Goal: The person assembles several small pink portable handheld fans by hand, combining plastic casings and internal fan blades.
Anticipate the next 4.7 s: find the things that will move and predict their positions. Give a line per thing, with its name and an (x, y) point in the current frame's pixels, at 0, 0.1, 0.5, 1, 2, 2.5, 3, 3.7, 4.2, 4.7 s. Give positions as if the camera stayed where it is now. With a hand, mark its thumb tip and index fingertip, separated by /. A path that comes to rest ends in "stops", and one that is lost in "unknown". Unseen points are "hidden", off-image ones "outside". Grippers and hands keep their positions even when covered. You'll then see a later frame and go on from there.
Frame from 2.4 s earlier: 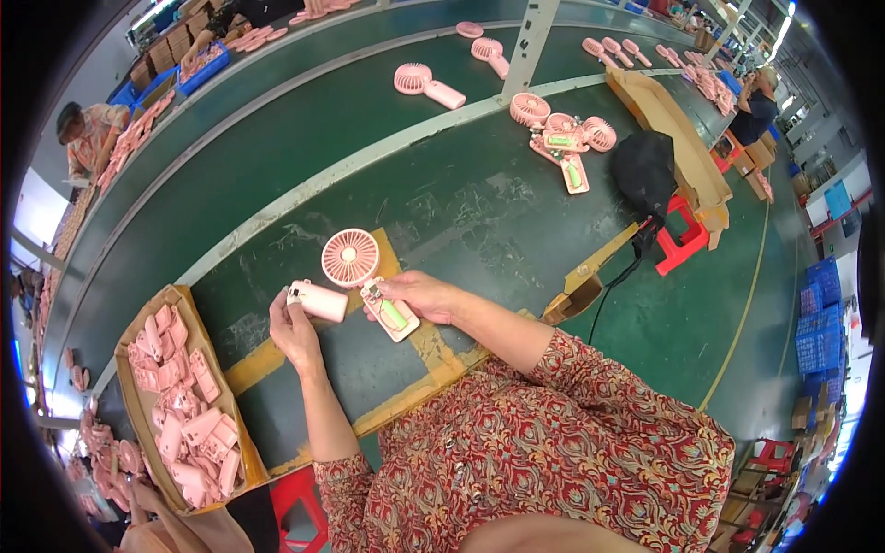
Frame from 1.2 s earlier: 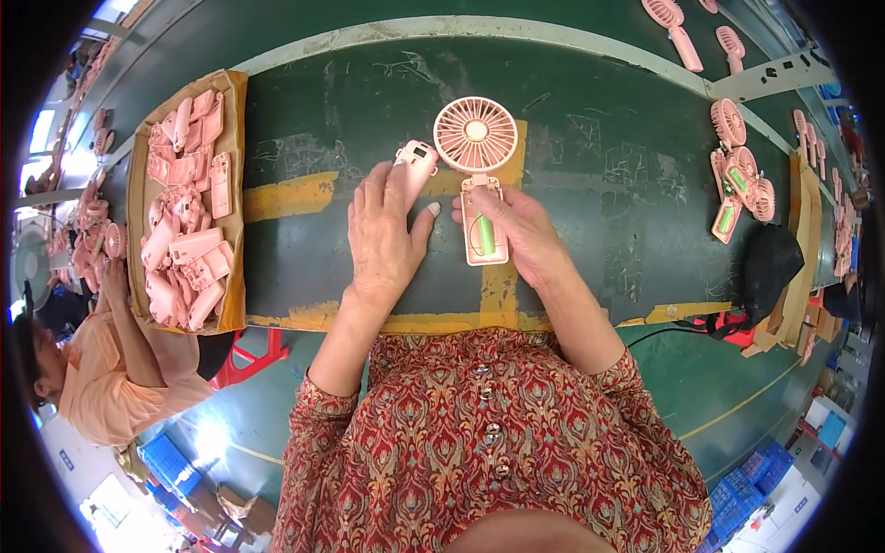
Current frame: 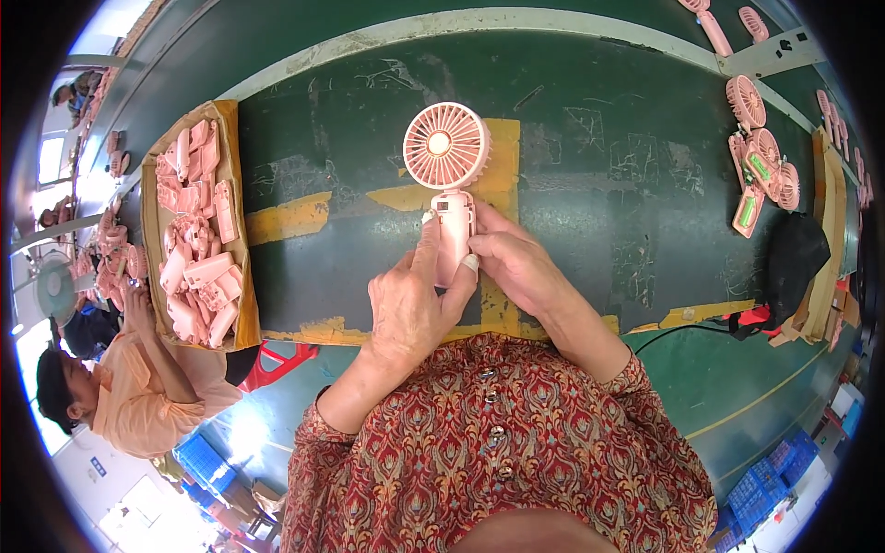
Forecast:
pink handheld fan: (449, 188) (447, 189) (440, 192) (460, 189) (484, 81) outside outside stops
pink handle cover: (452, 235) (450, 236) (451, 239) (462, 237) (443, 139) outside hidden hidden hidden hidden
pink handheld fan: (770, 176) (770, 176) (770, 176) (770, 176) (770, 176) (762, 179) (811, 159) (445, 204) (451, 194) (484, 226)
left hand: (465, 264)/(427, 215) (463, 265)/(427, 215) (461, 272)/(428, 223) (476, 261)/(444, 231) (433, 143)/(448, 145) outside (445, 10)/outside (388, 121)/(446, 121) (439, 146)/(395, 130) (466, 180)/(461, 121)
right hand: (471, 240)/(446, 198) (470, 245)/(445, 198) (463, 249)/(444, 201) (478, 220)/(457, 202) (526, 177)/(529, 148) (768, 156)/(787, 158) (805, 160)/(798, 155) (491, 330)/(466, 285) (490, 253)/(490, 236) (495, 272)/(481, 262)

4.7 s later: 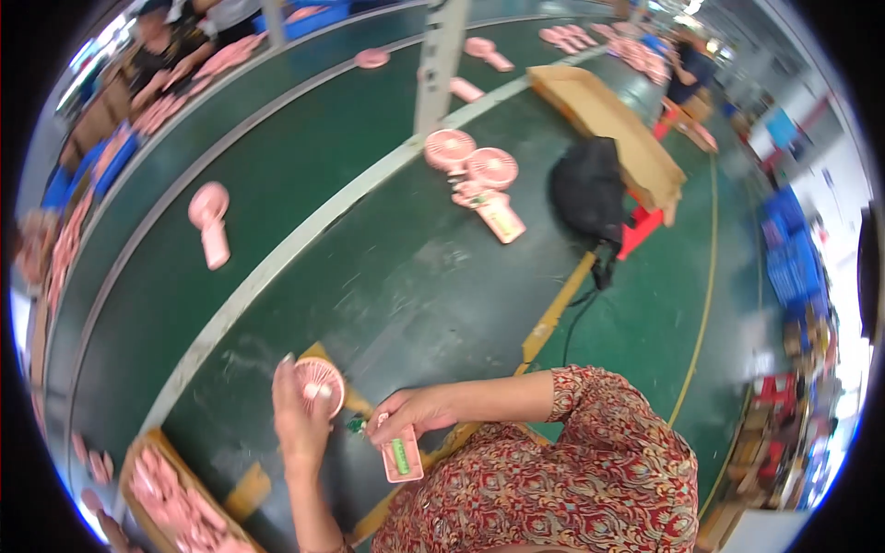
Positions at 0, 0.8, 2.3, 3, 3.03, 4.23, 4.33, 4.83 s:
pink handheld fan: (353, 415) (318, 421) (320, 403) stops
left hand: (319, 397)/(288, 364) (264, 416)/(252, 390) (326, 424)/(317, 415) (330, 428)/(323, 421) (330, 429)/(324, 422) (339, 430)/(331, 411) stops
right hand: (377, 438)/(369, 437) (358, 417)/(367, 425) (333, 401)/(335, 410) (340, 390)/(336, 408) (340, 388)/(335, 407) (343, 399)/(338, 412) (344, 408)/(336, 414) (343, 409)/(333, 410)

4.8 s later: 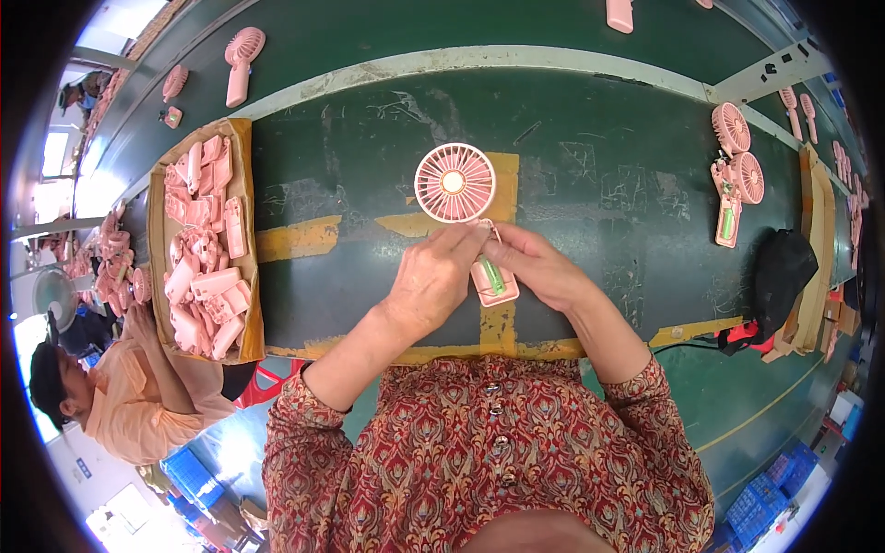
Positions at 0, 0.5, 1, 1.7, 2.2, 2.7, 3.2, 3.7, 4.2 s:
pink handheld fan: (470, 218) (460, 219) (481, 220) (477, 218) (475, 219) (466, 218) (462, 222) (487, 218) (508, 215)
pink handle cover: (235, 227) (235, 227) (251, 223) (286, 216) (421, 251) (459, 264) (461, 267) (478, 263) (484, 262)
left hand: (466, 256)/(480, 231) (463, 268)/(465, 255) (266, 212)/(257, 208) (273, 234)/(268, 205) (418, 278)/(394, 249) (467, 294)/(434, 244) (473, 297)/(439, 250) (488, 288)/(462, 266) (490, 292)/(472, 269)
right hand: (486, 240)/(468, 231) (483, 226)/(464, 230) (498, 229)/(479, 230) (489, 232)/(467, 233) (485, 233)/(464, 233) (483, 241)/(460, 228) (478, 273)/(454, 230) (486, 245)/(471, 227) (492, 252)/(479, 222)

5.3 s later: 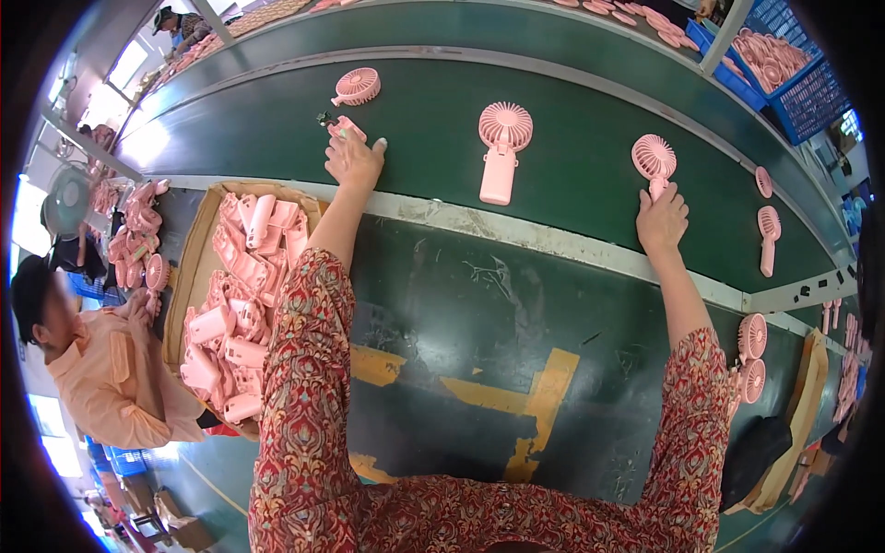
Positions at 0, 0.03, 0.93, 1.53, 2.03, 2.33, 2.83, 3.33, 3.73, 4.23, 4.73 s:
pink handheld fan: (657, 171) (660, 171) (702, 216) stops
pink handheld fan: (350, 106) (355, 104) (445, 363) (562, 482) (548, 527) (542, 552) (547, 547) (545, 494) (554, 494) (557, 486) (558, 484)
left hand: (380, 142)/(349, 131) (379, 141)/(355, 133) (440, 321)/(439, 316) (574, 382)/(583, 318) (506, 384)/(508, 341) (521, 429)/(513, 380) (506, 420)/(496, 378) (507, 440)/(507, 431) (490, 436)/(488, 432) (496, 430)/(496, 428) (497, 437)/(508, 428)
right hand: (649, 193)/(672, 188) (648, 194)/(673, 188) (497, 294)/(466, 300) (514, 432)/(495, 433) (535, 441)/(519, 447) (499, 463)/(496, 445) (512, 458)/(501, 452) (522, 423)/(505, 420) (540, 420)/(510, 417) (537, 422)/(510, 417) (531, 425)/(507, 421)

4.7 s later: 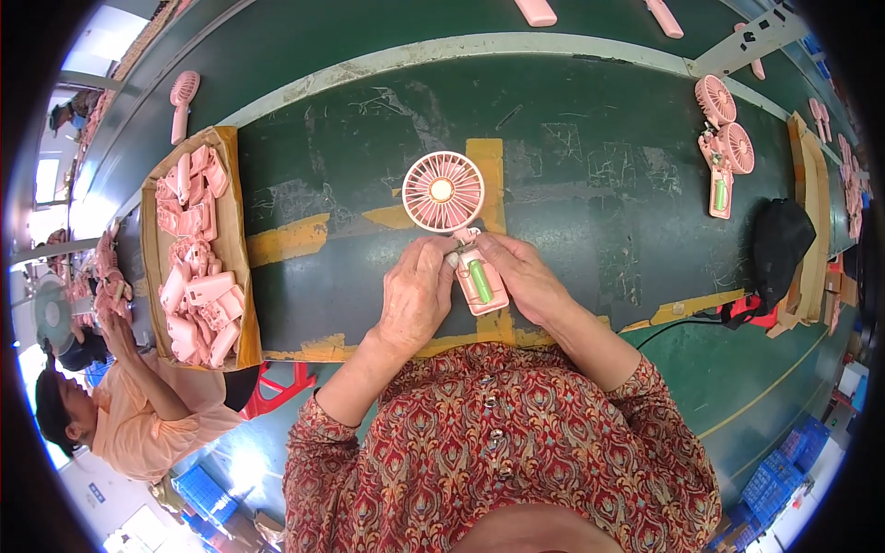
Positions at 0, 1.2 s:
left hand: (450, 262)/(453, 243) (457, 262)/(444, 212)

